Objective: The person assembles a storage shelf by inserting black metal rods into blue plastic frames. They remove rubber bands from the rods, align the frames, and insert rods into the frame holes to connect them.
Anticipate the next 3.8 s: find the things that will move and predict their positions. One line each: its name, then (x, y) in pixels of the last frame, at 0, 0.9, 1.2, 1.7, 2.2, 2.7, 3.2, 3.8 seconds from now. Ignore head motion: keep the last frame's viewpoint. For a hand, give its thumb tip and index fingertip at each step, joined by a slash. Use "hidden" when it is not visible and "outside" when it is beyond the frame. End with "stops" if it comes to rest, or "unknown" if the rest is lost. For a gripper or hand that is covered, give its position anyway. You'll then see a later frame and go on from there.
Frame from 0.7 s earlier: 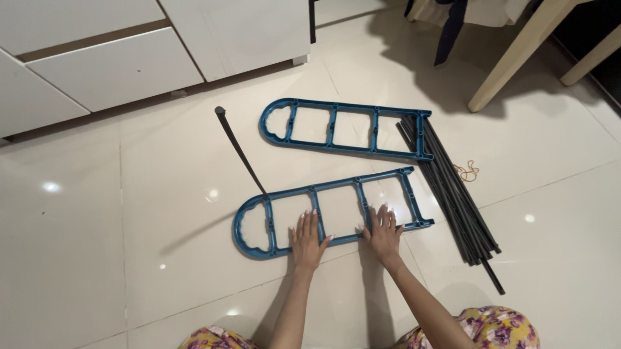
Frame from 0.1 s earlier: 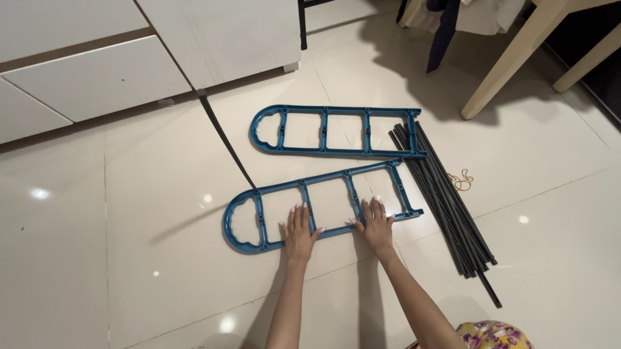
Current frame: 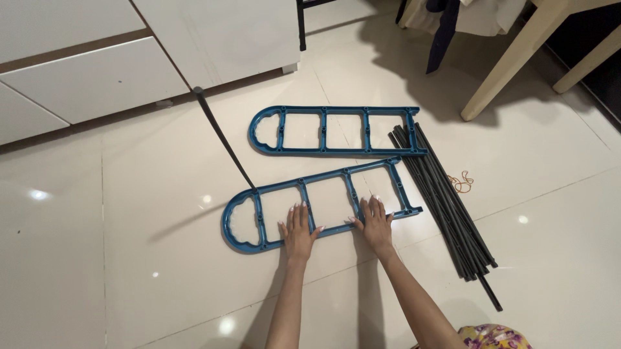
black metal rod: hidden hidden hidden (455, 195) (436, 200) (350, 175) (306, 148) (300, 160)
left hand: (324, 228)/(304, 203) (410, 222)/(410, 201) (426, 220)/(427, 201) (431, 217)/(432, 195) (419, 211)/(412, 187) (363, 193)/(362, 180) (315, 180)/(316, 162) (310, 188)/(305, 176)
right hand: (350, 218)/(363, 198) (438, 229)/(447, 216) (443, 224)/(450, 220) (481, 218)/(488, 225) (467, 237)/(481, 252) (380, 225)/(384, 232) (334, 231)/(339, 227) (317, 227)/(320, 224)

